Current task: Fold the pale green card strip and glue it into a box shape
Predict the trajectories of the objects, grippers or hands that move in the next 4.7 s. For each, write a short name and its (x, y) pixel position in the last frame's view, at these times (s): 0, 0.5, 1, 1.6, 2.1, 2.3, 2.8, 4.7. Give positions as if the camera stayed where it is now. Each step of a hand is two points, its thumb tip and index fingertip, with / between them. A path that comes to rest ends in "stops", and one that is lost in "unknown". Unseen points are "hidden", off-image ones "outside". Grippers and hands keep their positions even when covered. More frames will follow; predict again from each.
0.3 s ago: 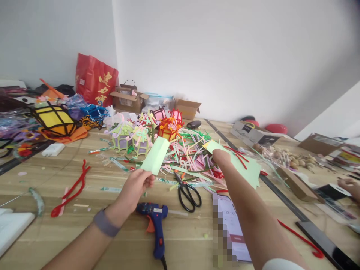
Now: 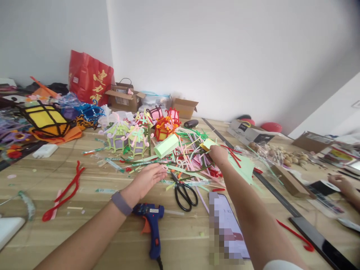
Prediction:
pale green card sheet: (232, 159) (186, 173) (114, 231) (121, 207) (117, 223) (128, 211) (142, 218) (203, 159)
pale green pipe cleaner: hidden hidden (178, 240) hidden hidden hidden (119, 189) (119, 189)
left hand: (165, 166)/(165, 166) (143, 175)/(159, 191) (122, 190)/(134, 188) (114, 184)/(126, 181) (120, 188)/(129, 184) (121, 192)/(130, 183) (124, 212)/(138, 203) unknown
right hand: (207, 154)/(211, 152) (194, 158)/(186, 156) (145, 259)/(140, 265) (148, 200)/(141, 184) (142, 244)/(130, 240) (147, 218)/(152, 229) (158, 208)/(161, 214) (152, 184)/(152, 186)

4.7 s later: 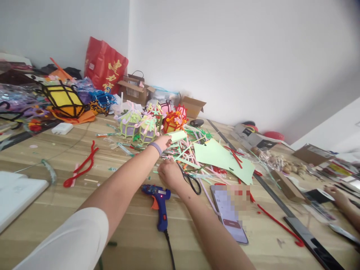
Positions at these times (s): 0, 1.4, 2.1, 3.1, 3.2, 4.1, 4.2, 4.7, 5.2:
folded pale green card box: hidden (162, 165) (163, 178) (143, 155) (143, 155) (124, 142) (125, 143) (131, 146) (137, 147)
blue hot glue gun: (160, 200) (203, 169) (199, 170) (175, 186) (175, 187) (164, 198) (156, 212) (158, 218) (158, 218)
pale green pipe cleaner: (154, 161) (154, 161) (154, 161) (154, 161) (154, 161) (154, 161) (154, 161) (157, 159) (177, 184)
right hand: (160, 170)/(159, 173) (185, 178)/(188, 172) (184, 178)/(189, 175) (162, 192)/(164, 198) (162, 192)/(164, 198) (157, 206)/(160, 212) (150, 219)/(159, 231) (158, 182)/(154, 182) (147, 174)/(145, 177)

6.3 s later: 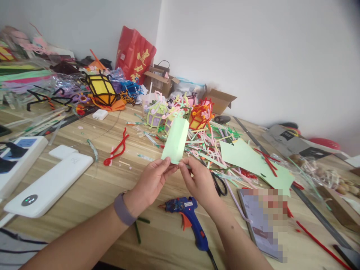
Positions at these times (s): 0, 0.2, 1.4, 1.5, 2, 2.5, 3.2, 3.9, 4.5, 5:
folded pale green card box: (176, 140) (177, 140) (178, 144) (178, 144) (175, 144) (177, 141) (181, 145) (170, 140) (171, 142) (173, 144)
blue hot glue gun: (186, 209) (186, 209) (186, 209) (186, 209) (186, 209) (186, 209) (186, 209) (187, 208) (215, 173) (205, 178)
pale green pipe cleaner: (181, 163) (182, 163) hidden hidden (178, 165) (178, 163) (186, 173) (194, 184) (188, 181) (185, 177)
left hand: (173, 157)/(174, 160) (175, 158)/(176, 160) (176, 165)/(175, 163) (176, 165)/(174, 163) (172, 164)/(172, 162) (168, 160)/(170, 158) (174, 165)/(173, 164) (167, 161)/(163, 157) (168, 162)/(164, 158) (170, 163)/(164, 160)
right hand: (180, 164)/(178, 168) (180, 163)/(179, 169) (178, 166)/(178, 173) (178, 166)/(177, 173) (177, 167)/(177, 170) (181, 165)/(179, 166) (179, 168)/(177, 172) (190, 229)/(190, 220) (205, 191)/(199, 177) (196, 182)/(193, 186)

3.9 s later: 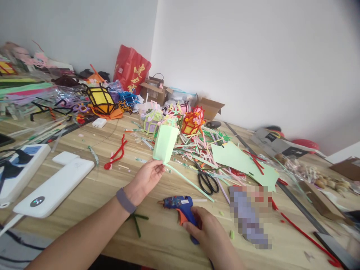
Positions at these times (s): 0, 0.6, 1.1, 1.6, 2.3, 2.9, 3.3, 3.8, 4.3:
blue hot glue gun: (182, 206) (203, 168) (196, 174) stops
pale green pipe cleaner: (187, 181) (182, 179) (179, 175) stops
right hand: (186, 225)/(186, 217) (195, 184)/(191, 174) (189, 179)/(187, 183) (187, 179)/(186, 186) (186, 180)/(187, 187) (186, 180)/(187, 189) (186, 179)/(189, 191) stops

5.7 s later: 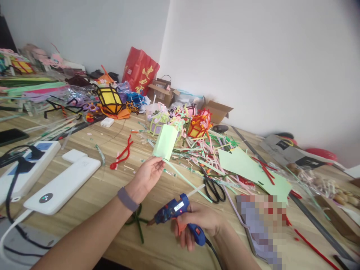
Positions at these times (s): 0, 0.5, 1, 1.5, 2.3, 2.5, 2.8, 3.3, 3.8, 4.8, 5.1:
folded pale green card box: (165, 143) (169, 144) (171, 147) (173, 147) (176, 144) (174, 145) (175, 146) (175, 146) (174, 149) (179, 145) (176, 146)
pale green pipe cleaner: (187, 181) (180, 173) (209, 195) (211, 196) (211, 193) (211, 193) (212, 193) (213, 197) (219, 208) (173, 161) (167, 162)
left hand: (163, 159)/(158, 157) (167, 160)/(162, 159) (166, 161)/(165, 159) (167, 161)/(165, 159) (169, 163)/(168, 160) (170, 162)/(168, 160) (172, 162)/(168, 161) (172, 164)/(169, 162) (169, 161)/(168, 160) (172, 163)/(170, 158) (175, 168)/(173, 164)
right hand: (176, 222)/(176, 235) (178, 171)/(181, 171) (178, 166)/(175, 167) (177, 166)/(176, 170) (177, 167)/(177, 172) (178, 167)/(178, 172) (177, 168)/(177, 172) (178, 168)/(178, 173) (178, 168)/(178, 167) (181, 166)/(179, 168) (178, 168)/(175, 171)

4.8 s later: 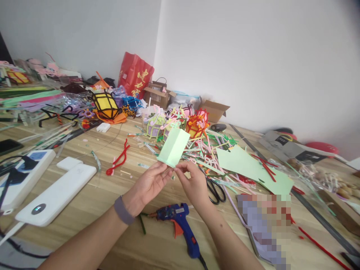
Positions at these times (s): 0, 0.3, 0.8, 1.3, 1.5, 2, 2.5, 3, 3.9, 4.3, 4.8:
folded pale green card box: (174, 147) (171, 148) (172, 150) (172, 149) (172, 148) (173, 150) (174, 150) (170, 147) (159, 141) (160, 148) (132, 178)
pale green pipe cleaner: (169, 164) (163, 165) (162, 166) (160, 165) (159, 163) (160, 164) (160, 164) (164, 165) (174, 166) (192, 155) (187, 156)
left hand: (168, 166)/(166, 161) (171, 171)/(168, 167) (172, 170)/(170, 165) (172, 169)/(171, 160) (171, 169)/(170, 161) (170, 168)/(170, 165) (170, 168)/(170, 164) (166, 163)/(160, 162) (165, 167)/(162, 164) (165, 176)/(166, 169) unknown
right hand: (177, 168)/(175, 170) (174, 171)/(171, 174) (172, 172)/(170, 174) (172, 172)/(169, 174) (173, 173)/(168, 169) (168, 178)/(158, 170) (167, 178)/(160, 168) (170, 174)/(169, 171) (187, 164)/(179, 164) (187, 171)/(176, 170) (175, 190)/(170, 194)

